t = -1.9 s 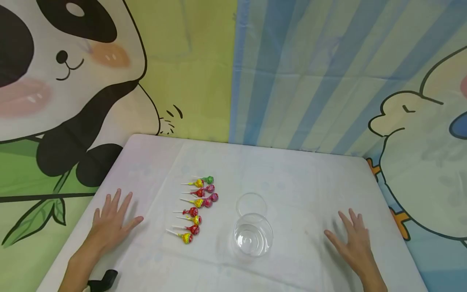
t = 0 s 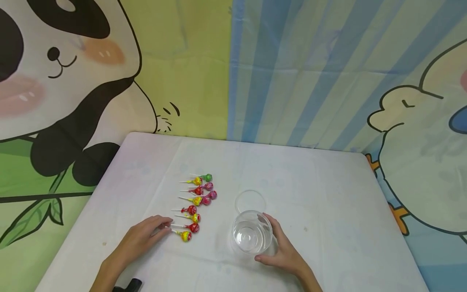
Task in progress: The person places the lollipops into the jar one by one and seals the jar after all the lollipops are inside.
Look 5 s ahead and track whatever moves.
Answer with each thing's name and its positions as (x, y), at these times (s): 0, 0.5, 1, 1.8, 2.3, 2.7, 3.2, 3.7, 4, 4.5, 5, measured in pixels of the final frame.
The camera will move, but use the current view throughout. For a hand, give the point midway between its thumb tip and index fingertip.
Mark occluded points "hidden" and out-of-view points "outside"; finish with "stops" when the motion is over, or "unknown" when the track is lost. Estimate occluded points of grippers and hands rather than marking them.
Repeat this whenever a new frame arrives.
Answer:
yellow lollipop: (185, 235) (184, 236) (186, 236) (193, 225) (232, 235) (250, 230) (263, 233) (264, 238) (262, 242) (253, 251) (248, 252)
left hand: (169, 229) (167, 233) (167, 237) (172, 224) (211, 224) (234, 222) (252, 228) (258, 236) (258, 238) (251, 246) (249, 247)

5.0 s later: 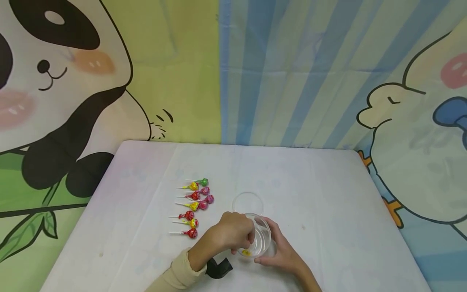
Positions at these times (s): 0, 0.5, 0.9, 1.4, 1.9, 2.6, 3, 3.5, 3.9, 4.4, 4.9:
red lollipop: (191, 234) (191, 234) (191, 234) (191, 234) (191, 234) (192, 233) (194, 233) (222, 223) (244, 232) (254, 238) (261, 243)
left hand: (248, 248) (251, 236) (192, 227) (166, 236) (172, 236) (174, 237) (177, 234) (200, 225) (226, 229) (248, 235) (257, 240)

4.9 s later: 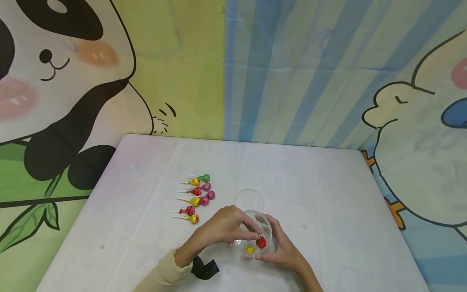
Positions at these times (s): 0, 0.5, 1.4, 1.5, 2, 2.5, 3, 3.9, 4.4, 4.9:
left hand: (256, 239) (259, 238) (266, 245) (266, 247) (260, 240) (187, 213) (168, 213) (170, 215) (168, 209) (175, 208)

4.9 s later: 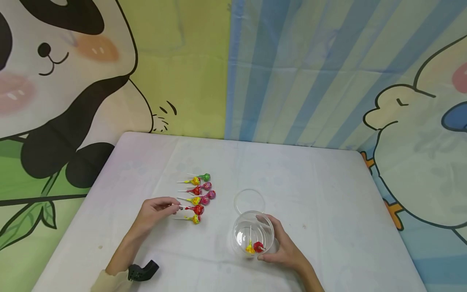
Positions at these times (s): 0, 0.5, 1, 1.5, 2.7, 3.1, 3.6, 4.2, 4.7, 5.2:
red lollipop: (197, 209) (232, 225) (254, 226) (257, 227) hidden (252, 232) stops
left hand: (176, 207) (212, 218) (243, 222) (254, 224) (259, 229) (257, 230) (183, 209) (176, 222) (176, 222) (183, 213)

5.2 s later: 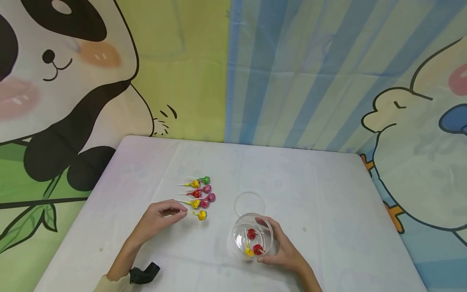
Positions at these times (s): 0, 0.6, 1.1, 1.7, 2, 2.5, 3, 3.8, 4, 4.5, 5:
yellow lollipop: (201, 215) (239, 226) (257, 235) (264, 241) (263, 245) (261, 238) (258, 235) stops
left hand: (183, 215) (221, 218) (249, 231) (261, 238) (260, 241) (259, 242) (245, 237) (190, 178) (190, 180) (190, 178) (189, 171)

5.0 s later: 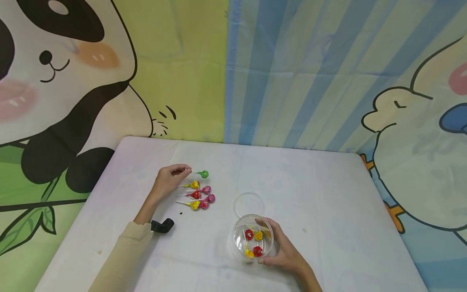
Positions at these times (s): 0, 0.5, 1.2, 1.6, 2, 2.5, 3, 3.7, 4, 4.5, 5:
green lollipop: (204, 174) (217, 184) (225, 217) (229, 229) (246, 240) (251, 250) (248, 251) (242, 249) stops
left hand: (188, 172) (196, 178) (204, 205) (213, 215) (237, 229) (251, 241) (250, 245) (250, 241) (240, 234) (205, 227) (182, 208)

